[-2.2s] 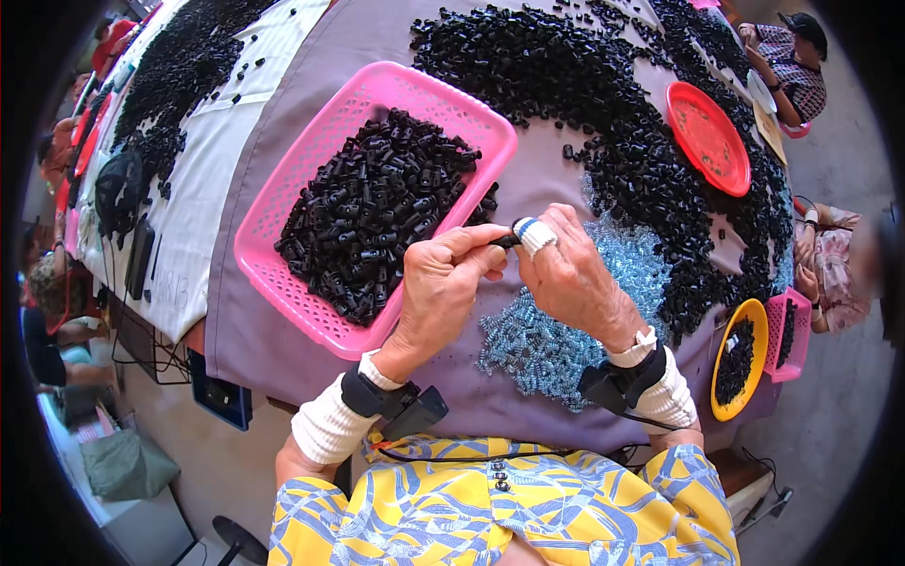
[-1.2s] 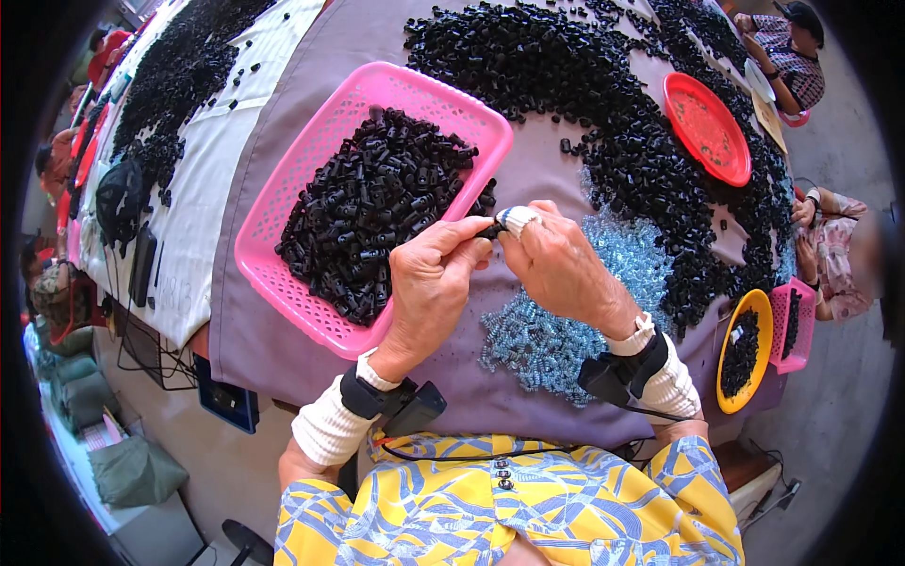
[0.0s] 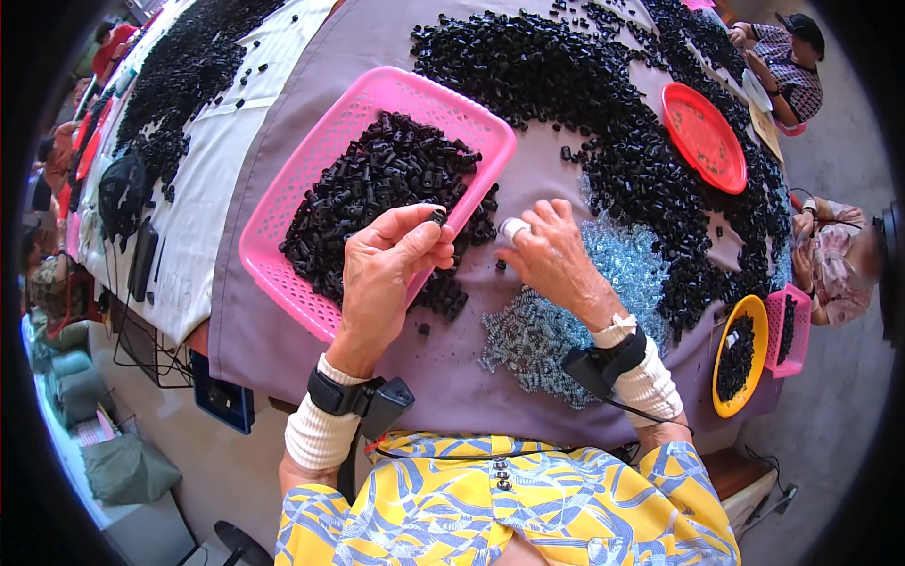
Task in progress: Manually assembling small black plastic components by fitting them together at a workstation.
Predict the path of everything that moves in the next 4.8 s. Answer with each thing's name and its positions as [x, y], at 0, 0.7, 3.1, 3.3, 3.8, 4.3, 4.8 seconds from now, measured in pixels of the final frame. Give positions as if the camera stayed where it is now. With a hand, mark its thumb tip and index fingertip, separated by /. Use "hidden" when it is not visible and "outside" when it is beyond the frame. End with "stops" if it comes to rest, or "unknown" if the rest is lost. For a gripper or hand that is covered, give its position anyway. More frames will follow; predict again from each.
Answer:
small black plastic housing: [438, 218] [499, 233] [508, 231] stops
small black plastic cap: [501, 265] [509, 235] [518, 228] [516, 231] [514, 231] hidden hidden
left hand: [429, 226]/[434, 208] [492, 243]/[497, 225] [500, 247]/[507, 218] [499, 248]/[509, 221] [499, 245]/[507, 223] [500, 231]/[510, 222] [493, 230]/[514, 236]
right hand: [504, 257]/[513, 244] [524, 266]/[529, 248] [530, 244]/[535, 228] [528, 249]/[534, 236] [528, 252]/[533, 242] [505, 242]/[526, 220] [503, 250]/[525, 226]

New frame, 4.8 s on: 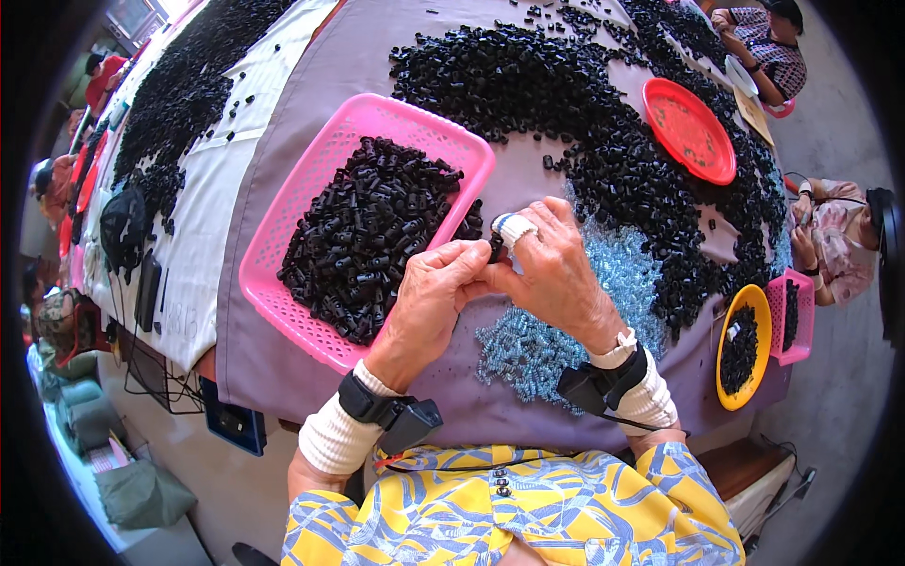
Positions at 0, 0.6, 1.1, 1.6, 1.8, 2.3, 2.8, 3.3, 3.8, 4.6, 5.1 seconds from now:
small black plastic housing: [493, 249] [490, 254] [485, 256] [334, 231] hidden hidden hidden hidden hidden hidden hidden
small black plastic housing: hidden hidden hidden hidden hidden [492, 248] [471, 260] [482, 261] [488, 265] [488, 263] [483, 270]
left hand: [474, 247]/[497, 251] [471, 249]/[491, 250] [463, 244]/[490, 263] [316, 233]/[350, 239] [318, 238]/[352, 247] [430, 263]/[444, 257] [459, 259]/[469, 249] [469, 267]/[482, 247] [488, 272]/[489, 252] [490, 277]/[482, 256] [487, 282]/[481, 260]
right hand: [487, 266]/[505, 241] [485, 267]/[500, 252] [482, 273]/[500, 257] [511, 249]/[516, 239] [489, 254]/[486, 250] [492, 263]/[498, 239] [507, 249]/[514, 229] [520, 253]/[521, 251] [509, 266]/[507, 254] [503, 262]/[500, 243] [502, 266]/[499, 249]

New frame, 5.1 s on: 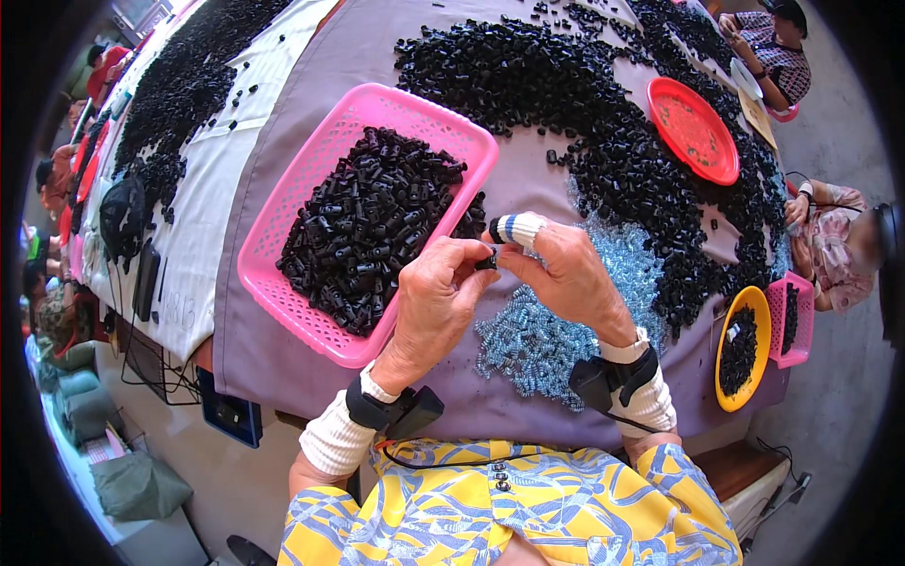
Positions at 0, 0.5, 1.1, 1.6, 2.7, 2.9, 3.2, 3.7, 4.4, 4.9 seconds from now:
small black plastic housing: [485, 262] [470, 254] [450, 244] [480, 239] [472, 246] [476, 248] [476, 247] [479, 245] [481, 253] [482, 255]
small clear blue plastic insert: [492, 256] [474, 251] [450, 244] [480, 238] [472, 245] [476, 247] [476, 247] hidden hidden hidden
left hand: [489, 274]/[483, 252] [484, 267]/[482, 250] [455, 254]/[451, 239] [484, 247]/[484, 232] [479, 255]/[477, 236] [482, 256]/[478, 237] [483, 258]/[480, 238] [479, 257]/[487, 234] [484, 267]/[486, 239] [482, 268]/[484, 242]

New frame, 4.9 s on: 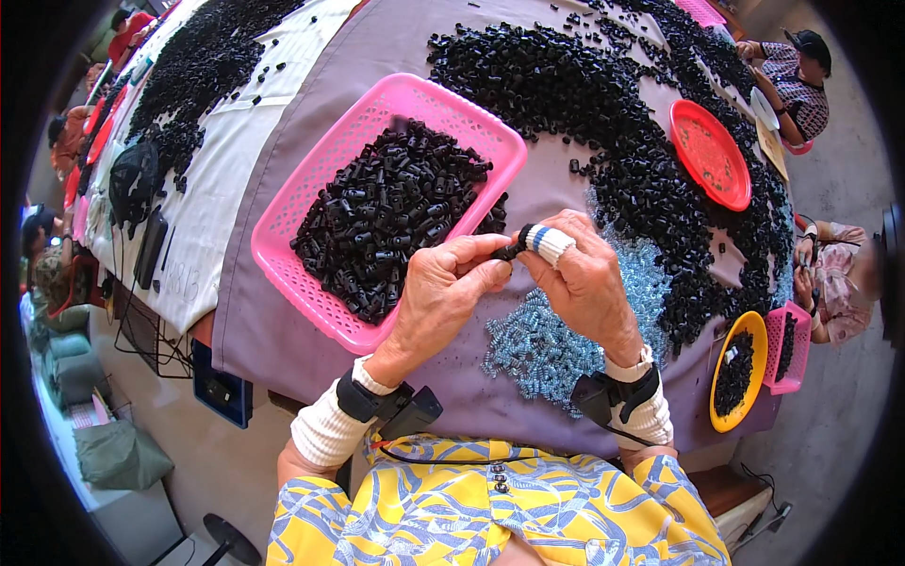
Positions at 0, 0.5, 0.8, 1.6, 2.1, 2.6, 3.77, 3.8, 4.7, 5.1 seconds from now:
left hand: [502, 266]/[506, 242] [499, 261]/[503, 236] [489, 266]/[499, 241] [487, 267]/[499, 244] [480, 258]/[489, 238] [481, 236]/[495, 235] [480, 244]/[500, 250] [480, 244]/[499, 251] [503, 246]/[515, 254] [502, 247]/[518, 259]
right hand: [525, 255]/[532, 248] [523, 256]/[532, 248] [516, 263]/[524, 247] [517, 274]/[521, 265] [503, 264]/[511, 254] [488, 256]/[509, 238] [503, 266]/[513, 251] [503, 266]/[513, 252] [497, 269]/[521, 246] [500, 272]/[524, 249]

